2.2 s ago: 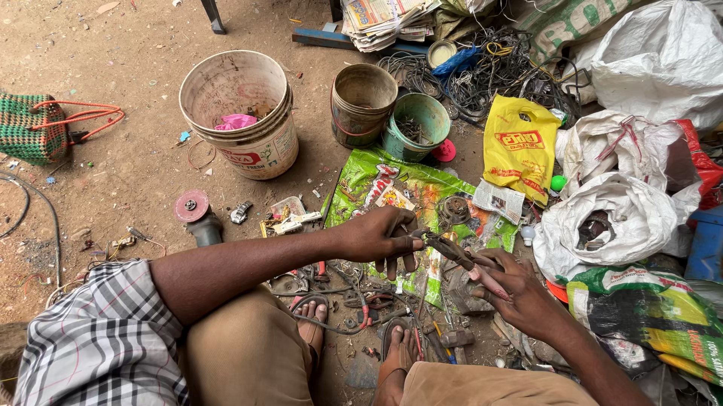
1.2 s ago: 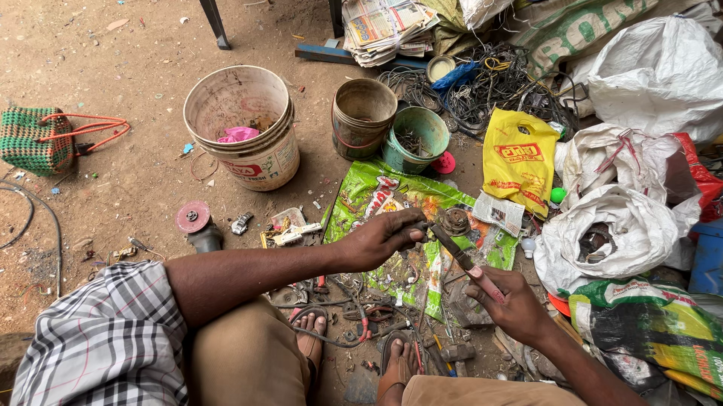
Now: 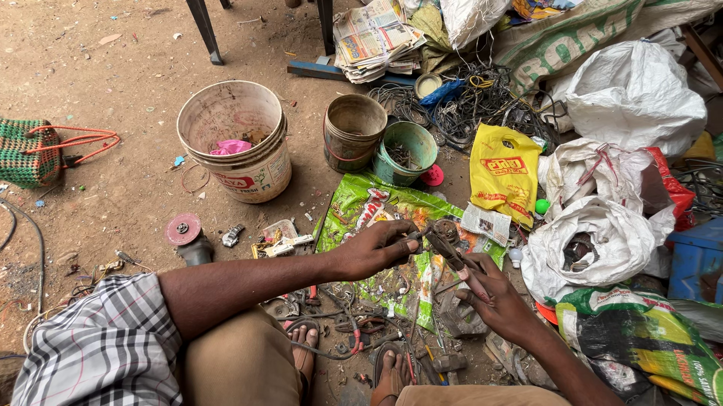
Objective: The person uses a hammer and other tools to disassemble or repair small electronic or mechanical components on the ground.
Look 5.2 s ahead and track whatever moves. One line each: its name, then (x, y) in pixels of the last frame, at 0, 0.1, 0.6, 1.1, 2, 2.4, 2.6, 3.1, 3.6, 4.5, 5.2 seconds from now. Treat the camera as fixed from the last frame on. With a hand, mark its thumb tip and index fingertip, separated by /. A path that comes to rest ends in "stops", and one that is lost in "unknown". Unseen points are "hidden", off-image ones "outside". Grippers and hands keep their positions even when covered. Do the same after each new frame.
pink-handled pliers: (459, 261) (458, 261) (456, 255) (458, 259) (450, 286) (458, 272) (523, 286) (447, 306) (447, 294) (409, 355) (405, 350)
small metal scrap part: (418, 235) (416, 237) (415, 242) (413, 233) (409, 247) (395, 227) (324, 188) hidden hidden hidden hidden
small black electrical component: hidden hidden hidden hidden hidden hidden hidden hidden hidden (385, 223) (440, 292)
left hand: (418, 244)/(415, 247) (420, 246)/(414, 250) (419, 248)/(408, 261) (418, 240)/(410, 251) (403, 255)/(401, 259) (393, 231)/(393, 241) (326, 176)/(330, 184) (407, 269)/(398, 266) (393, 158)/(389, 160) (384, 225)/(393, 218) (435, 301)/(435, 293)
right hand: (459, 294)/(452, 264) (461, 295)/(453, 264) (478, 281)/(475, 255) (463, 286)/(464, 268) (473, 313)/(445, 312) (461, 303)/(461, 297) (515, 310)/(504, 296) (469, 332)/(456, 310) (448, 313)/(443, 304) (410, 353)/(410, 334) (449, 298)/(453, 281)

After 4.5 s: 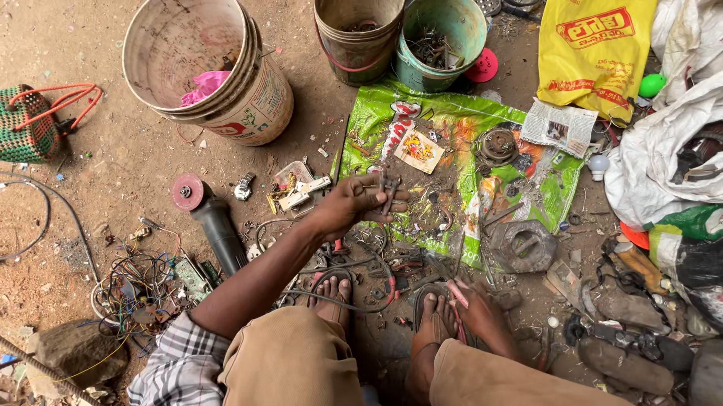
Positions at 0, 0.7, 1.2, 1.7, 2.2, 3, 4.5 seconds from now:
yellow and blue screwdriver: (487, 305) (487, 305) (487, 305) (487, 305) (487, 305) (561, 269) (472, 263)
small black electrical component: (387, 189) (463, 267) (472, 277) (405, 268) (386, 244) (374, 195) (376, 221)
left hand: (385, 195)/(397, 180) (458, 278)/(458, 267) (466, 296)/(464, 274) (411, 280)/(415, 274) (388, 243)/(392, 251) (373, 180)/(393, 207) (358, 198)/(389, 227)
right hand: (453, 303)/(451, 282) (475, 273)/(478, 255) (488, 280)/(492, 269) (510, 327)/(513, 321) (510, 338)/(517, 331) (590, 304)/(582, 270) (500, 315)/(496, 285)

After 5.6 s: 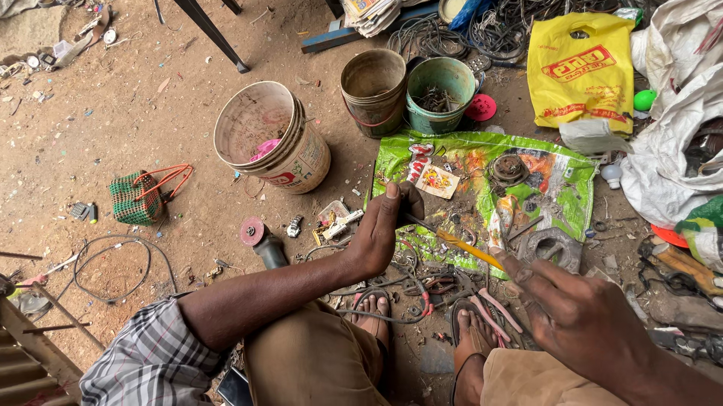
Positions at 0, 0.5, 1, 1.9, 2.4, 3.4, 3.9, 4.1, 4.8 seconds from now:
yellow and blue screwdriver: (480, 255) (560, 285) (545, 319) stops
small black electrical component: (404, 210) (406, 209) (378, 218) (376, 229) (371, 226) (368, 227) (368, 226) (368, 224) (363, 229)
tiny metal piece: hidden hidden hidden (570, 291) (567, 285) (545, 241) (565, 268) hidden hidden
left hand: (391, 182)/(417, 218) (415, 223)/(421, 216) (384, 229)/(390, 229) (380, 238)/(381, 240) (373, 238)/(377, 239) (371, 239)/(373, 240) (372, 237)/(373, 239) (372, 234)/(374, 237) (365, 239)/(367, 245)
right hand: (534, 307)/(500, 252) (569, 304)/(570, 291) (554, 329)/(571, 320) (557, 289)/(566, 280) (562, 291)/(578, 275) (534, 243)/(542, 234) (560, 269)/(566, 256) (554, 287)/(571, 271) (561, 254)/(576, 244)

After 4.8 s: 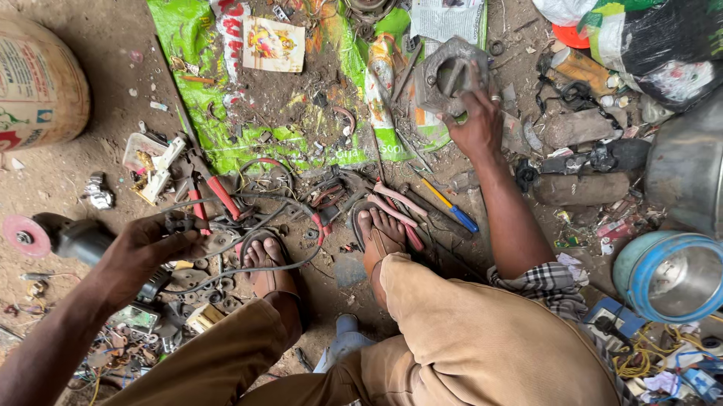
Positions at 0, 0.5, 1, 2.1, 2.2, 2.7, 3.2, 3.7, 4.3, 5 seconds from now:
tiny metal piece: hidden hidden hidden (438, 108) (440, 123) (433, 131) (426, 138) (421, 144) (414, 153) (400, 159)
right hand: (445, 117)/(459, 99) (446, 123)/(461, 104) (406, 143)/(397, 124) (438, 114)/(436, 104) (441, 125)/(440, 117) (422, 144)/(418, 131) (430, 132)/(427, 130) (421, 142)/(421, 133) (407, 156)/(411, 144) (405, 158)/(405, 136)

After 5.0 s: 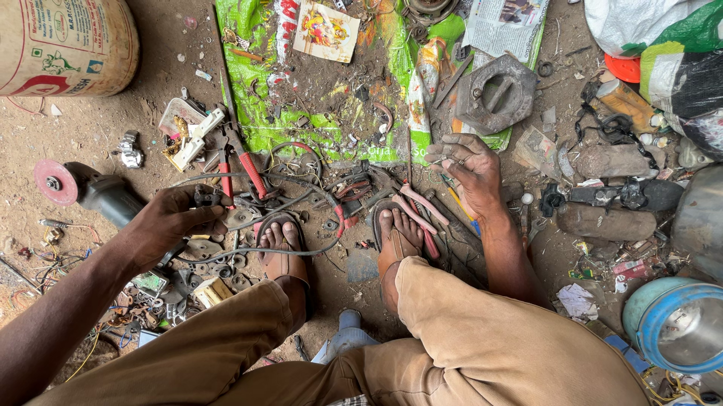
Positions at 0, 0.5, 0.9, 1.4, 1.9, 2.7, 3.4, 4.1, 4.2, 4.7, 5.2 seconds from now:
hammer: (513, 193) (513, 193) (513, 193) (513, 193) (513, 193) (513, 193) (531, 198) (590, 175) (694, 179) (557, 127) (505, 130)
small black electrical component: (207, 196) (206, 199) (227, 194) (396, 171) (403, 176) (170, 185) (151, 204) (145, 207) (142, 200) (160, 197) (155, 199)
tiny metal piece: (438, 162) (432, 139) (442, 154) (444, 167) (453, 165) (508, 119) (490, 94) (490, 94) (490, 94) hidden hidden
left hand: (218, 208)/(229, 209) (216, 209)/(226, 209) (255, 207)/(243, 212) (428, 181)/(426, 183) (430, 184)/(425, 186) (197, 193)/(193, 179) (180, 211)/(176, 200) (168, 212)/(162, 200) (169, 205)/(164, 194) (181, 200)/(176, 188) (184, 203)/(177, 192)
right hand: (444, 162)/(446, 140) (439, 143)/(447, 130) (449, 153)/(451, 136) (452, 184)/(464, 157) (461, 181)/(463, 169) (496, 126)/(499, 116) (522, 191)/(537, 181) (546, 207)/(543, 211) (581, 202)/(575, 192) (537, 164)/(531, 167) (502, 167)/(512, 163)

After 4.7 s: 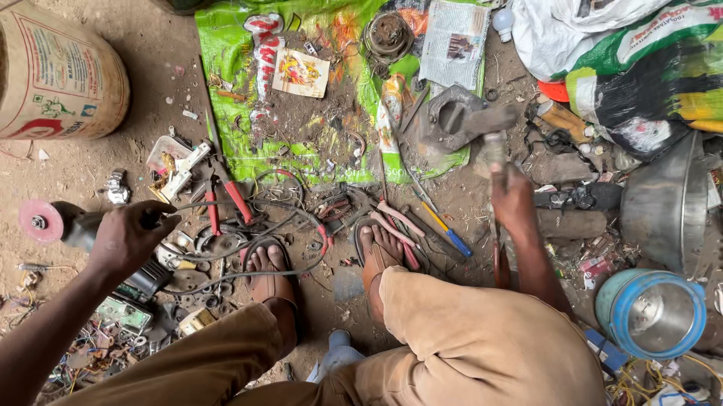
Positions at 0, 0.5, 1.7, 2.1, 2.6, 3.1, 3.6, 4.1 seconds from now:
hammer: (493, 126) (460, 138) (458, 140) (535, 121) (478, 136) (516, 155) (493, 154) (493, 154)
small black electrical component: (152, 218) (148, 220) (153, 214) (154, 220) (155, 221) (153, 222) (161, 219) (257, 203)
left hand: (173, 219)/(168, 209) (175, 222)/(168, 213) (178, 222)/(172, 212) (176, 222)/(171, 213) (179, 223)/(171, 213) (176, 224)/(170, 216) (184, 222)/(179, 213) (276, 213)/(278, 194)
right hand: (494, 167)/(491, 171) (467, 174)/(476, 171) (461, 178)/(471, 176) (517, 169)/(509, 174) (481, 175)/(480, 182) (506, 187)/(511, 191) (450, 155)/(455, 137) (431, 191)/(431, 184)

